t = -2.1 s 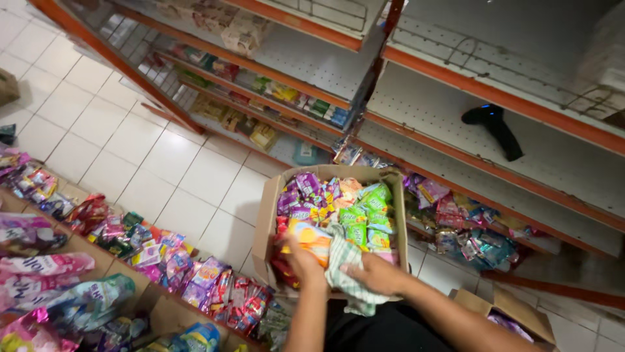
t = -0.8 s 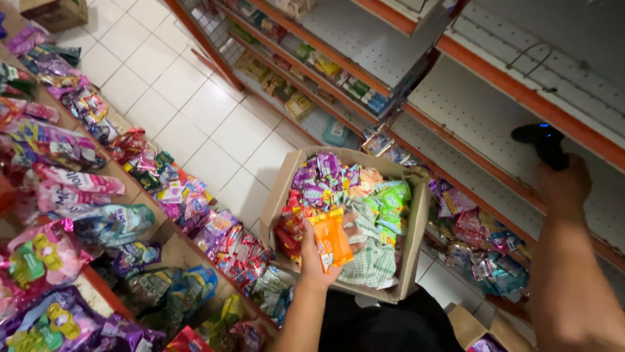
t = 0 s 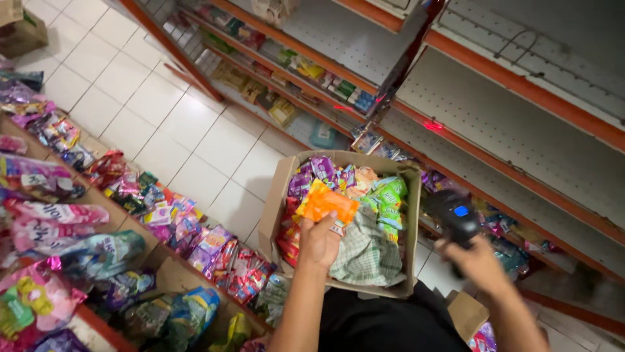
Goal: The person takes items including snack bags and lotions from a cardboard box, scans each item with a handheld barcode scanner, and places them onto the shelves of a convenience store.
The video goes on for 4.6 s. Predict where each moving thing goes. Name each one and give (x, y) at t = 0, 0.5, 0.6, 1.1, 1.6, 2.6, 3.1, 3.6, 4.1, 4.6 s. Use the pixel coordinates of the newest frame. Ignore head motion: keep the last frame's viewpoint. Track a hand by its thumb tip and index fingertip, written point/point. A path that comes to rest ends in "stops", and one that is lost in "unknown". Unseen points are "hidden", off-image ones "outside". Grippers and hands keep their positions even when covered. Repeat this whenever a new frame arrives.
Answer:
black handheld barcode scanner: (456, 221) (370, 242) (369, 240) (514, 168) (531, 139) (545, 156) stops
orange Jelita packet: (329, 205) (325, 189) (323, 189) (324, 203) (333, 221) (432, 239) (577, 295) outside hidden hidden
left hand: (335, 213)/(331, 194) (324, 189)/(328, 174) (322, 189)/(326, 175) (323, 203)/(322, 195) (347, 235)/(345, 220) (425, 232)/(434, 244) (567, 292)/(570, 282) outside outside outside
right hand: (444, 247)/(446, 242) (357, 269)/(356, 261) (356, 265)/(355, 259) (494, 187)/(506, 186) (529, 152)/(536, 145) (452, 240)/(453, 229) (585, 317)/(615, 291) outside outside outside

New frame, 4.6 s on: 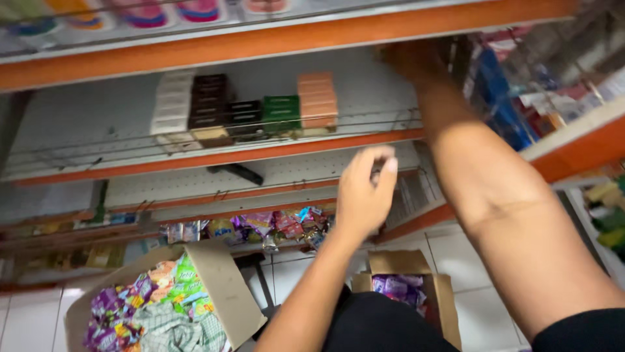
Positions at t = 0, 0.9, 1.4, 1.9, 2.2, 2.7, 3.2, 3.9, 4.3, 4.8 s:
green and white checked cloth: (171, 329) (171, 329) (171, 329) (171, 329) (189, 328) (199, 298) outside (131, 331) (109, 344) outside
left hand: (387, 169)/(385, 158) (407, 130)/(402, 104) (254, 245)/(241, 231) outside outside outside outside outside outside outside
right hand: (390, 53)/(391, 30) (371, 54)/(376, 35) (268, 235)/(263, 225) outside/(169, 344) outside/(202, 339) (197, 255)/(205, 263) outside outside/(122, 350) outside outside

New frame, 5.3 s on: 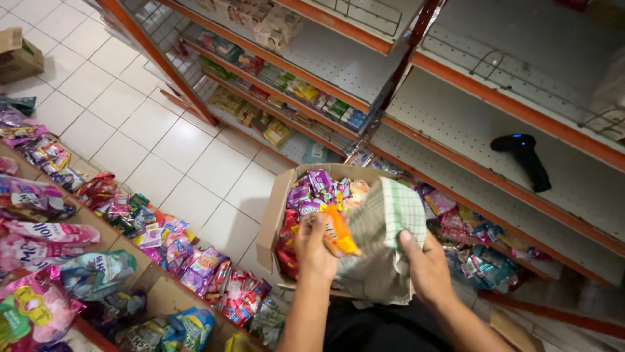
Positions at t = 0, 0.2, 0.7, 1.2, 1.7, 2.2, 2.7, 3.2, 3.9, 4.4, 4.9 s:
black handheld barcode scanner: (523, 154) (523, 154) (523, 154) (523, 154) (523, 154) (523, 154) (527, 162) (548, 183) (443, 256) (400, 275) (395, 265)
green and white checked cloth: (388, 235) (361, 228) (388, 233) (374, 237) (348, 181) (361, 202) stops
orange Jelita packet: (337, 232) (344, 230) (361, 225) (352, 232) (285, 235) (349, 250) (408, 283) (415, 269) (373, 249) (355, 238) (357, 227)
left hand: (321, 217)/(321, 214) (346, 224)/(343, 213) (365, 240)/(354, 214) (343, 225)/(345, 216) (276, 245)/(271, 226) (350, 258)/(348, 231) (395, 274)/(401, 265) (403, 263)/(401, 253) (351, 240)/(376, 223) (346, 225)/(364, 219) (353, 215)/(358, 213)
right hand: (396, 236)/(386, 232) (371, 238)/(372, 214) (392, 209)/(384, 201) (377, 203)/(362, 203) (371, 179)/(373, 168) (465, 215)/(463, 212) (530, 188)/(545, 175) (559, 212)/(567, 198) (455, 288)/(440, 258) (427, 299)/(399, 267) (418, 289)/(404, 265)

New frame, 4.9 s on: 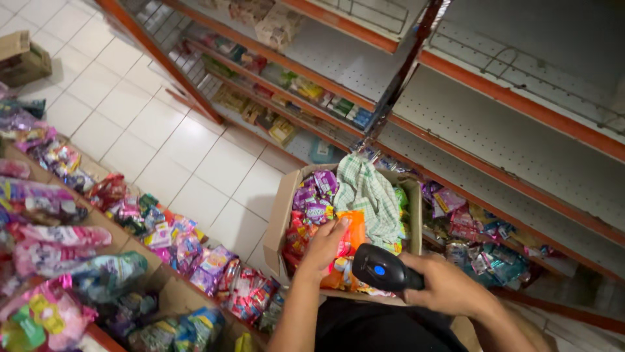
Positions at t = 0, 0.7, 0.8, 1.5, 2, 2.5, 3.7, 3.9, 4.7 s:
black handheld barcode scanner: (385, 271) (357, 282) (357, 282) (357, 282) (357, 282) (357, 282) (357, 282) (357, 282) hidden
green and white checked cloth: (369, 199) (369, 199) (369, 199) (369, 199) (369, 199) (369, 199) (369, 199) (360, 212) (355, 254)
orange Jelita packet: (351, 232) (329, 224) (347, 232) (546, 280) outside hidden hidden hidden hidden
left hand: (345, 221)/(351, 218) (323, 217)/(332, 215) (339, 220)/(350, 226) (533, 268)/(531, 272) outside (618, 314)/(617, 317) (338, 311)/(335, 309) (322, 307)/(320, 306) (332, 251)/(340, 237)
right hand: (407, 294)/(394, 270) (369, 261)/(371, 234) (371, 257)/(376, 222) (564, 300)/(569, 277) outside outside (367, 275)/(361, 264) (365, 261)/(362, 251) (351, 278)/(338, 270)

